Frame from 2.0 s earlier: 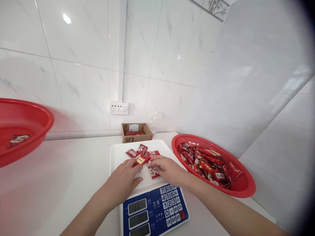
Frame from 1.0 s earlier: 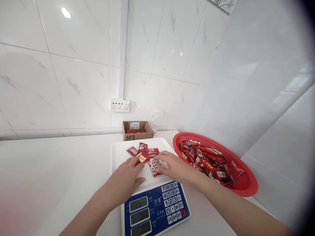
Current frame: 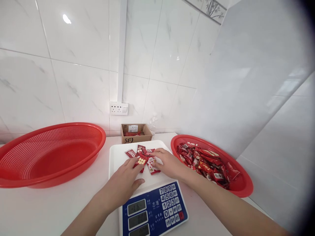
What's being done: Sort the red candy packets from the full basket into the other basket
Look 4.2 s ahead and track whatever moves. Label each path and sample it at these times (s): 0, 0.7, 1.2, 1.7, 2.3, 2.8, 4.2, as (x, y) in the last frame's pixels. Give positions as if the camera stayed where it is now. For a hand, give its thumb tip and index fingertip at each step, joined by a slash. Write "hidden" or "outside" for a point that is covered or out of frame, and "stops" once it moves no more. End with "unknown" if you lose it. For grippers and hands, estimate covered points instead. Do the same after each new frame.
red candy packet with gold lettering: (141, 161) (141, 162) (142, 163) (142, 163) (142, 163) (141, 162) (126, 146)
long dark red candy packet: (150, 151) (150, 151) (150, 151) (150, 151) (151, 153) (161, 153) (189, 153)
left hand: (142, 178)/(146, 168) (142, 178)/(142, 162) (141, 176)/(140, 160) (143, 178)/(142, 162) (138, 176)/(138, 159) (141, 173)/(141, 157) (133, 140)/(131, 135)
right hand: (153, 163)/(148, 154) (151, 162)/(146, 153) (151, 169)/(147, 153) (158, 172)/(154, 158) (151, 152)/(145, 150) (162, 157)/(157, 149) (222, 141)/(217, 134)

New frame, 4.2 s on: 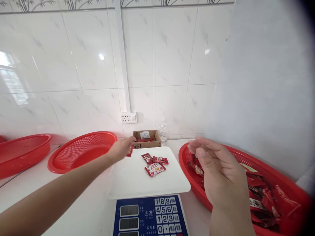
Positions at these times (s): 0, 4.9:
left hand: (133, 146)/(133, 141) (128, 160)/(135, 156)
right hand: (198, 149)/(196, 140) (182, 151)/(180, 148)

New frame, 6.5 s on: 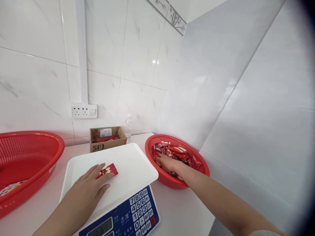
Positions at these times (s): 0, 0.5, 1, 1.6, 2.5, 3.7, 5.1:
red candy packet with white emblem: hidden (164, 162) (159, 154) (151, 144) (124, 167) (114, 157) (114, 157)
left hand: (106, 181)/(114, 173) (106, 181)/(112, 167) (110, 182)/(115, 167) (109, 188)/(115, 170) (105, 185)/(110, 171) (111, 190)/(114, 169) (104, 188)/(108, 167)
right hand: (161, 171)/(153, 164) (162, 154)/(163, 155) unknown

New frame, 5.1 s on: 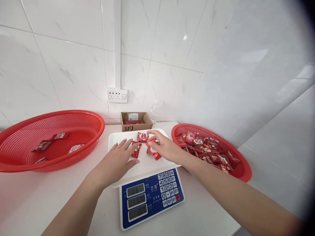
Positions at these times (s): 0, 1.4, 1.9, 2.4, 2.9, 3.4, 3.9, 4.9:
red perforated plastic basket: (52, 141) (52, 141) (52, 141) (52, 141) (52, 141) (52, 141) (40, 153) outside
red candy packet with round logo: (154, 151) (142, 154) (143, 156) stops
left hand: (139, 160)/(140, 144) (140, 162)/(143, 151) (143, 163)/(145, 153) (136, 156)/(136, 154) (136, 156)/(136, 145) (52, 162)/(47, 152) unknown
right hand: (150, 141)/(146, 133) (153, 156)/(145, 154) (149, 150)/(143, 148) (135, 153)/(131, 144) (172, 142)/(168, 133) (193, 164)/(189, 160) (197, 165)/(190, 161) (193, 162)/(187, 160)

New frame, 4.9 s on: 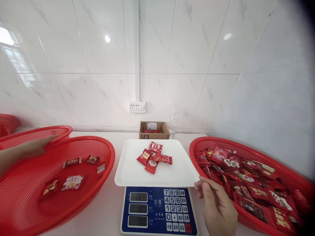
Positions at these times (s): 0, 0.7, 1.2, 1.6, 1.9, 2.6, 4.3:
red candy packet with gold print: (145, 157) (145, 157) (145, 157) (147, 156) (134, 137) hidden hidden
long red candy packet with black lettering: (163, 159) (163, 159) (164, 156) (165, 155) (176, 150) (175, 151) hidden
right hand: (204, 184)/(199, 180) (201, 183)/(198, 181) (158, 167)/(153, 155) (169, 154)/(163, 148) (180, 145)/(175, 143) (179, 145)/(175, 146) (178, 144)/(175, 139)

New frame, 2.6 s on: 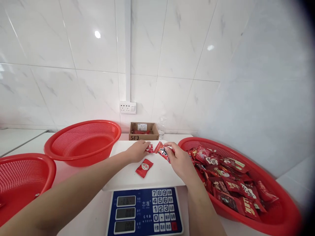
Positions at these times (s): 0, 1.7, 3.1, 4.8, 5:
red candy packet with white emblem: (149, 148) hidden (92, 141) stops
red candy packet with round logo: hidden hidden hidden (219, 169) (222, 163)
left hand: (151, 152)/(151, 145) (117, 137)/(115, 133) unknown
right hand: (167, 146)/(164, 146) (166, 145)/(163, 140) (169, 159)/(166, 147) (212, 168)/(220, 173) (213, 161)/(217, 165)

